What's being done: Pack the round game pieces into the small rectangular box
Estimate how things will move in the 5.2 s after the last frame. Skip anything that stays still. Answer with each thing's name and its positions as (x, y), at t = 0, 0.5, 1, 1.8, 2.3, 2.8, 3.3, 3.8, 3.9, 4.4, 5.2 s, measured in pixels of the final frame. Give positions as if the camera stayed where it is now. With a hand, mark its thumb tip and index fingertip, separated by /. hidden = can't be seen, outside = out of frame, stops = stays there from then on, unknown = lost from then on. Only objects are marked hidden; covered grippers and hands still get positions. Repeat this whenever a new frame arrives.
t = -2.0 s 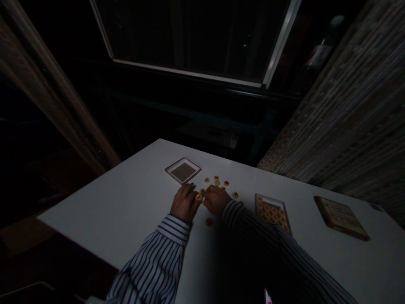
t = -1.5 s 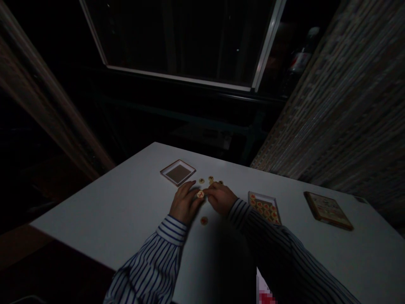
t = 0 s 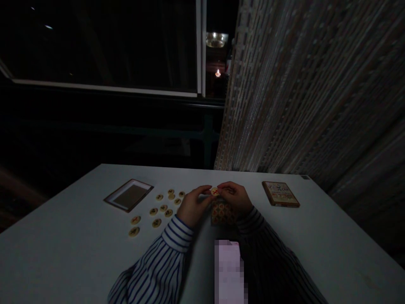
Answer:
round wooden game piece with red character: (215, 192) (222, 187) (220, 188) (221, 189) (221, 189) (220, 190) (219, 190) (222, 193) (223, 193) hidden hidden
left hand: (214, 197)/(213, 188) (221, 189)/(220, 185) (219, 189)/(221, 187) (221, 191)/(220, 186) (220, 189)/(220, 186) (219, 190)/(220, 188) (219, 190)/(219, 188) (216, 191)/(218, 190) (215, 191)/(216, 190) (210, 197)/(212, 196) (210, 201)/(213, 199)
right hand: (217, 191)/(218, 190) (224, 187)/(224, 185) (223, 189)/(222, 187) (224, 189)/(223, 186) (223, 190)/(222, 187) (222, 192)/(221, 189) (219, 196)/(219, 188) (222, 197)/(221, 190) (223, 197)/(222, 191) (224, 200)/(225, 197) (224, 201)/(225, 199)

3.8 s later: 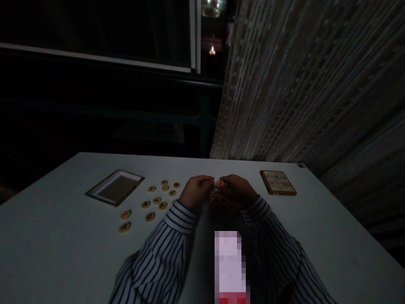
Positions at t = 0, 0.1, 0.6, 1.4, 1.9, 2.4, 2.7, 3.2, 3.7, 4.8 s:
left hand: (214, 182)/(216, 181) (213, 182)/(214, 181) (207, 188)/(210, 187) (207, 192)/(210, 190) (208, 194)/(211, 192) (208, 194)/(211, 192) (207, 195)/(211, 192) (207, 195)/(211, 193) stops
right hand: (221, 188)/(219, 181) (222, 188)/(220, 181) (222, 190)/(222, 187) (221, 192)/(222, 189) (221, 191)/(222, 190) stops

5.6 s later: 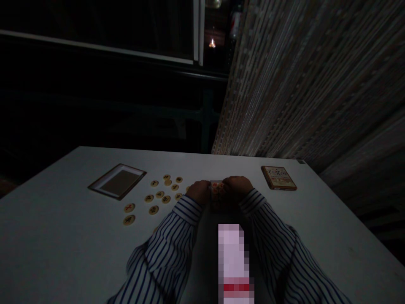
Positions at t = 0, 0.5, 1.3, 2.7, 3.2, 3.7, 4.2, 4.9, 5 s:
round wooden game piece with red character: (129, 207) (129, 207) (129, 207) (129, 207) (129, 207) (129, 207) (129, 207) (123, 212) (123, 213)
left hand: (211, 188)/(214, 189) (208, 190)/(210, 187) (205, 210)/(207, 203) (145, 215)/(146, 206) (111, 218)/(116, 210) (111, 219)/(119, 209) (113, 219)/(119, 208) stops
right hand: (226, 186)/(225, 184) (229, 188)/(228, 187) (226, 202)/(227, 200) (183, 208)/(185, 206) (159, 211)/(163, 209) (139, 212)/(142, 208) (129, 213)/(132, 208) (127, 213)/(129, 209) (127, 213)/(129, 209)

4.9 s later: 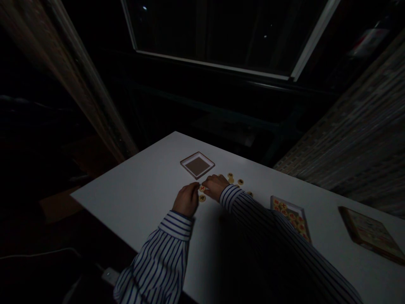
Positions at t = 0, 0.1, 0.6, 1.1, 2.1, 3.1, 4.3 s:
round wooden game piece with red character: (203, 188) (203, 188) (203, 188) (202, 186) (208, 186) (219, 188) (239, 191)
left hand: (198, 190)/(200, 184) (198, 190)/(200, 184) (198, 190)/(200, 184) (197, 188)/(198, 180) (205, 187)/(205, 183) (215, 189)/(212, 184) (231, 190)/(228, 185)
right hand: (205, 190)/(204, 188) (205, 190)/(204, 188) (204, 190)/(204, 188) (202, 188)/(204, 186) (208, 189)/(208, 184) (218, 193)/(217, 184) (251, 196)/(247, 185)

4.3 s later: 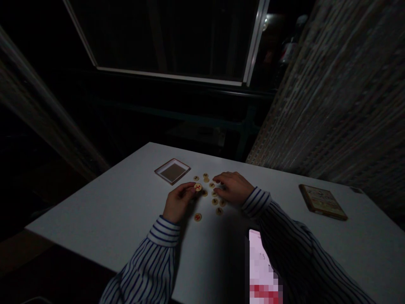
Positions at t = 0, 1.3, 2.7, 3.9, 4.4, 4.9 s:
round wooden game piece with red character: (198, 187) (228, 188) (256, 180) (262, 177) (261, 178) (263, 180)
left hand: (197, 189)/(196, 184) (228, 189)/(226, 185) (256, 182)/(254, 178) (261, 176)/(261, 174) (261, 179)/(259, 175) (264, 181)/(260, 178)
right hand: (215, 190)/(213, 181) (255, 189)/(250, 181) (270, 185)/(263, 182) (275, 179)/(269, 177) (272, 180)/(266, 176) (269, 180)/(263, 177)

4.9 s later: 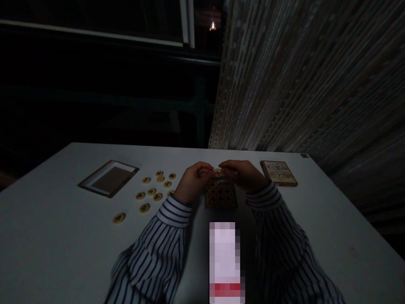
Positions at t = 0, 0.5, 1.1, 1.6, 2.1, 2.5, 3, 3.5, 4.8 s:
left hand: (217, 173)/(213, 170) (217, 175)/(214, 172) (218, 179)/(216, 172) (216, 175)/(216, 172) (216, 175)/(217, 172) (215, 174)/(216, 171) (216, 173)/(216, 171) (216, 174)/(215, 173) (205, 179)/(208, 174)
right hand: (224, 171)/(218, 167) (222, 174)/(217, 172) (222, 172)/(218, 170) (224, 173)/(220, 171) (224, 174)/(219, 169) (220, 178)/(216, 171) (218, 177)/(216, 172) (218, 180)/(216, 171) (227, 183)/(226, 177)

